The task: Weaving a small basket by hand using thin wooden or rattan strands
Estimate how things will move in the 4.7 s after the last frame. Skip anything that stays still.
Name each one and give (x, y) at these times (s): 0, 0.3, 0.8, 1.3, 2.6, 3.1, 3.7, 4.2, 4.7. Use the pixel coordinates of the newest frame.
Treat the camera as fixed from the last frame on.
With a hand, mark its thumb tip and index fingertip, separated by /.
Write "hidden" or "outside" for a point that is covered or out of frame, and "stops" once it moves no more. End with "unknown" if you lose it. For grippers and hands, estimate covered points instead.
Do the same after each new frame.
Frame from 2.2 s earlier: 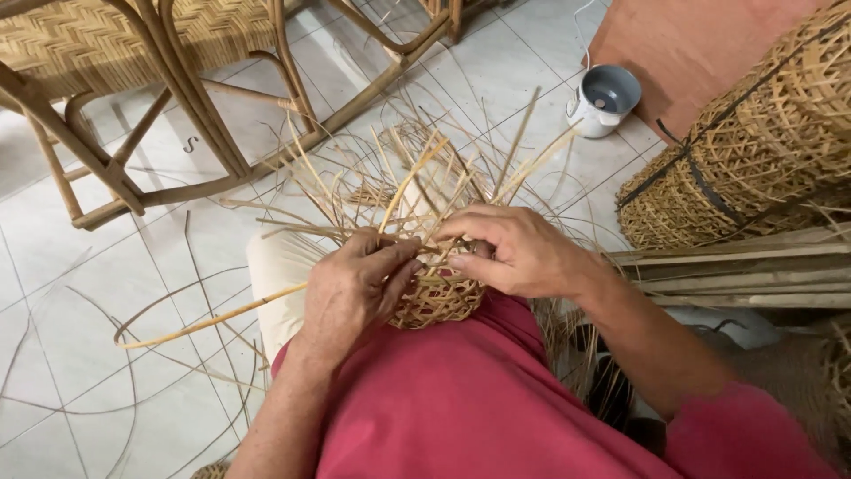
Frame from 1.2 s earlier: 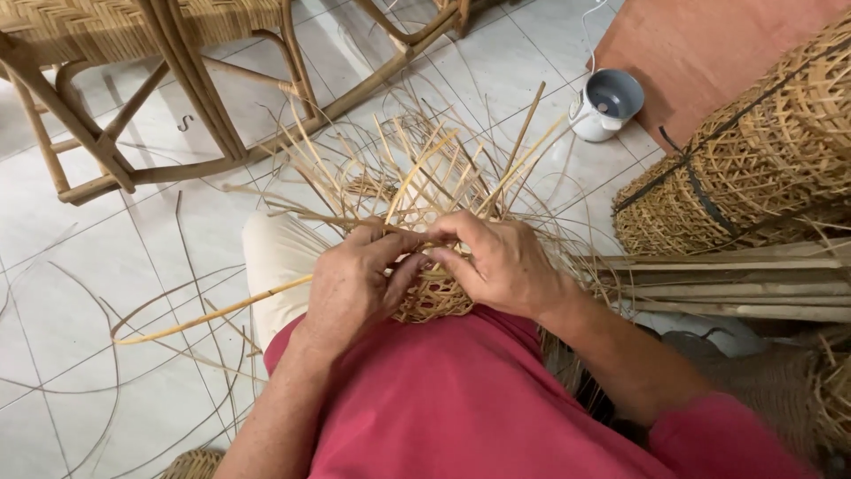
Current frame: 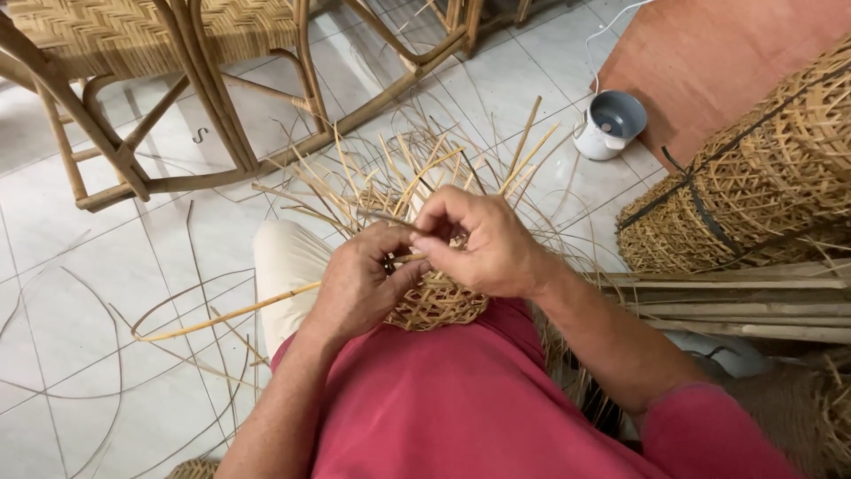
long yellow rattan strand: (239, 313) (241, 312) (246, 314) (248, 317) (253, 304) (247, 298) (251, 251) (256, 259) (270, 274)
left hand: (427, 263)/(423, 249) (429, 266)/(429, 252) (429, 267)/(434, 255) (424, 267)/(426, 257) (432, 262)/(431, 257) (427, 270)/(433, 252) (427, 254)/(421, 236) (364, 256)/(375, 229) (385, 237)/(384, 247)
right hand: (422, 246)/(422, 238) (424, 225)/(426, 211) (447, 250)/(433, 234) (463, 235)/(463, 235) (488, 275)/(528, 221) (456, 244)/(433, 237) (454, 245)/(436, 249) (430, 242)/(419, 249) (429, 247)/(421, 249)

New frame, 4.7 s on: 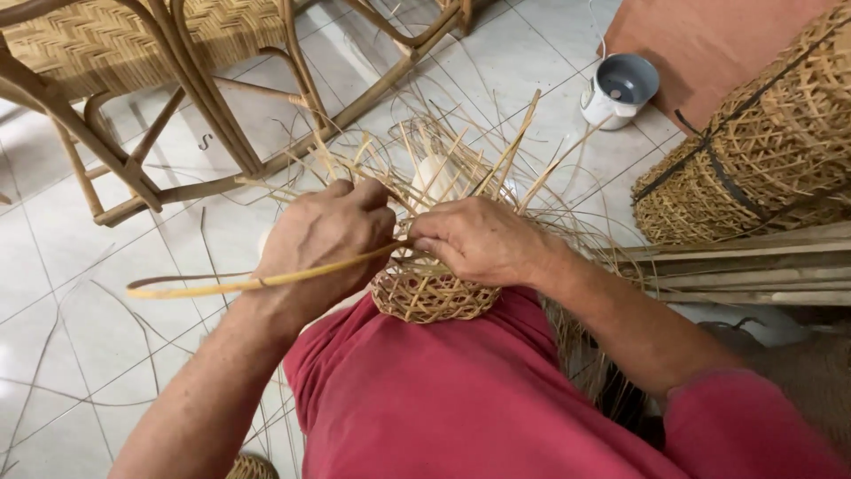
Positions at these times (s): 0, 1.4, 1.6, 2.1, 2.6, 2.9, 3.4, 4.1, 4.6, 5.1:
long yellow rattan strand: (259, 283) (255, 296) (246, 290) (234, 284) (243, 279) (248, 256) (251, 273) (263, 289) (262, 292) (264, 305)
left hand: (372, 236)/(373, 246) (332, 283)/(329, 280) (353, 316)/(350, 323) (391, 215)/(365, 176) (398, 256)/(399, 228) (403, 242)/(414, 238) (403, 256)/(399, 256) (409, 247)/(413, 244) (404, 248)/(411, 245) (411, 250)/(416, 248)
right hand: (419, 242)/(412, 245) (430, 247)/(418, 251) (426, 252)/(414, 251) (437, 251)/(440, 255) (440, 230)/(435, 242) (438, 233)/(434, 243) (437, 235)/(433, 247) (449, 237)/(428, 238) (457, 242)/(428, 225) (458, 234)/(434, 218)

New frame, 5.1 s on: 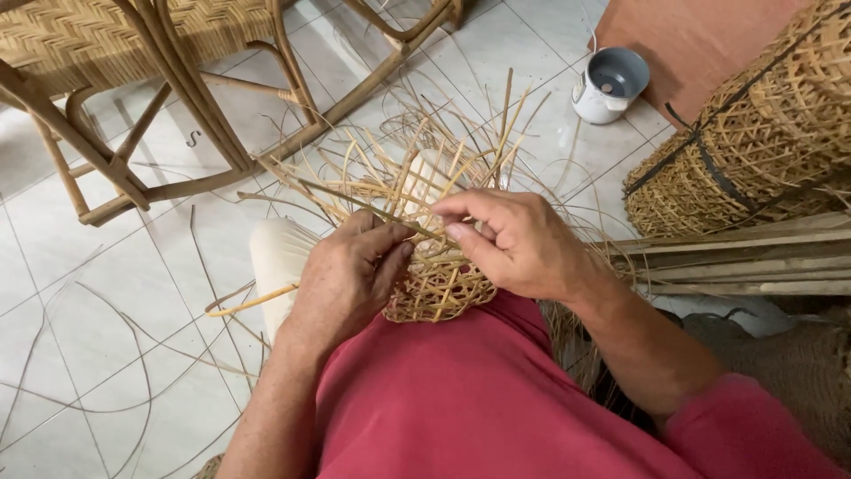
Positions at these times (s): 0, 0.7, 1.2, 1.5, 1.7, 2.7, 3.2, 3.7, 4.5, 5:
long yellow rattan strand: (259, 301) (264, 290) (263, 292) (268, 289) (269, 290) (267, 290) (265, 291) (269, 290) (270, 285) (270, 283)
left hand: (408, 245)/(413, 242) (417, 246)/(415, 246) (412, 238)/(424, 232) (411, 238)/(423, 229) (411, 236)/(423, 223) (414, 253)/(419, 240) (412, 245)/(417, 237) (412, 241)/(419, 234) stops
right hand: (456, 228)/(432, 212) (409, 219)/(398, 209) (439, 219)/(432, 218) (421, 211)/(417, 204) (426, 218)/(419, 208) (430, 212)/(426, 218) (443, 224)/(419, 203) (438, 265)/(442, 210) (438, 260)/(432, 232) (448, 265)/(450, 216)

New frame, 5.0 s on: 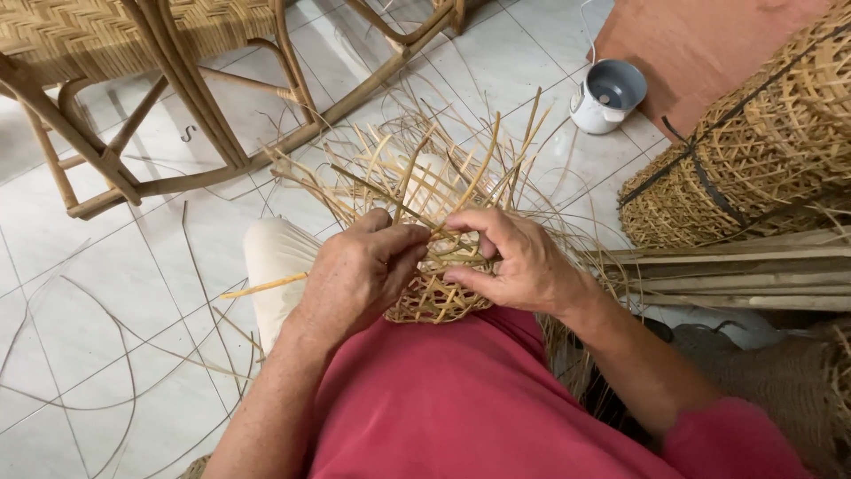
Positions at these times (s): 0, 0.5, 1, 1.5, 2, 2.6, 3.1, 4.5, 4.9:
left hand: (420, 248)/(425, 241) (419, 249)/(425, 243) (423, 251)/(429, 248) (429, 256)/(432, 250) (431, 256)/(433, 249) (427, 260)/(435, 246) (430, 251)/(439, 241) (433, 243)/(434, 238) (437, 244)/(440, 244)
right hand: (447, 272)/(452, 223) (507, 250)/(513, 217) (452, 281)/(453, 234) (456, 275)/(453, 240) (456, 272)/(451, 238) (460, 268)/(448, 233) (462, 267)/(451, 230) (461, 276)/(461, 226) (465, 278)/(474, 231)

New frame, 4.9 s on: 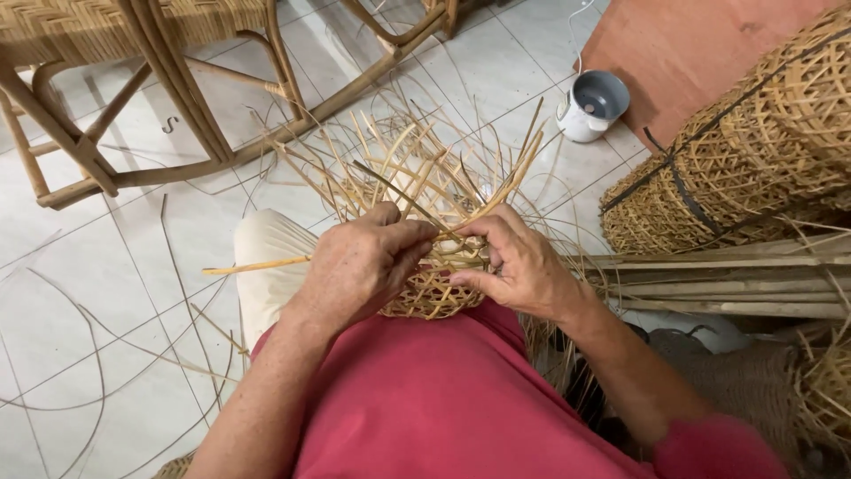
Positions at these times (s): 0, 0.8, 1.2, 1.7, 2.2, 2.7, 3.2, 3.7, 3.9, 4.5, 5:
small woven rattan basket: (433, 266) (436, 266) (427, 270) (422, 270) stops
long yellow rattan strand: (261, 265) (253, 267) (253, 270) (251, 272) (284, 259) (246, 385) (252, 327) (248, 429) (268, 283) (282, 273) (233, 252)
left hand: (427, 241)/(430, 241) (423, 239)/(427, 236) (422, 245)/(421, 241) (405, 252)/(409, 228) (384, 293)/(379, 278) (394, 234)/(419, 220) (377, 228)/(374, 226) (334, 299)/(333, 279) (327, 315)/(321, 311) (427, 397)/(421, 403) (369, 256)/(276, 148)
right hand: (452, 276)/(463, 230) (484, 261)/(479, 230) (448, 253)/(423, 211) (441, 252)/(421, 231) (434, 237)/(424, 238) (433, 239)/(431, 244) (424, 248)/(426, 249) (436, 250)/(418, 240) (434, 249)/(420, 242) (439, 255)/(423, 249) (427, 255)/(430, 252)

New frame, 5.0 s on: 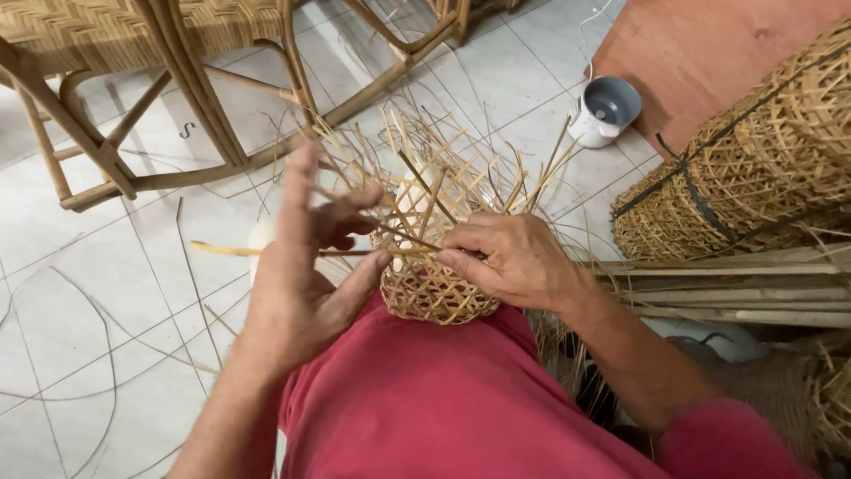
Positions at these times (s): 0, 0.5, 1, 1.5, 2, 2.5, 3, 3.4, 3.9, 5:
long yellow rattan strand: (253, 251) (320, 284) (332, 317) (290, 257) (253, 214) (275, 237) (273, 249) (277, 262) (274, 260) (281, 250)
left hand: (387, 256)/(300, 150) (360, 273)/(321, 213) (314, 299)/(316, 313) (403, 293)/(409, 263) (428, 234)/(419, 239) (425, 243)/(411, 243) (430, 235)/(432, 237) (421, 243)/(431, 233) (418, 252)/(430, 238) (425, 249)/(433, 244)
right hand: (441, 257)/(444, 254) (442, 258)/(447, 253) (444, 260)/(448, 253) (444, 257)/(452, 260) (455, 236)/(452, 248) (436, 247)/(443, 239) (442, 232)/(452, 244) (448, 230)/(458, 247) (450, 232)/(447, 241) (455, 242)/(444, 233)

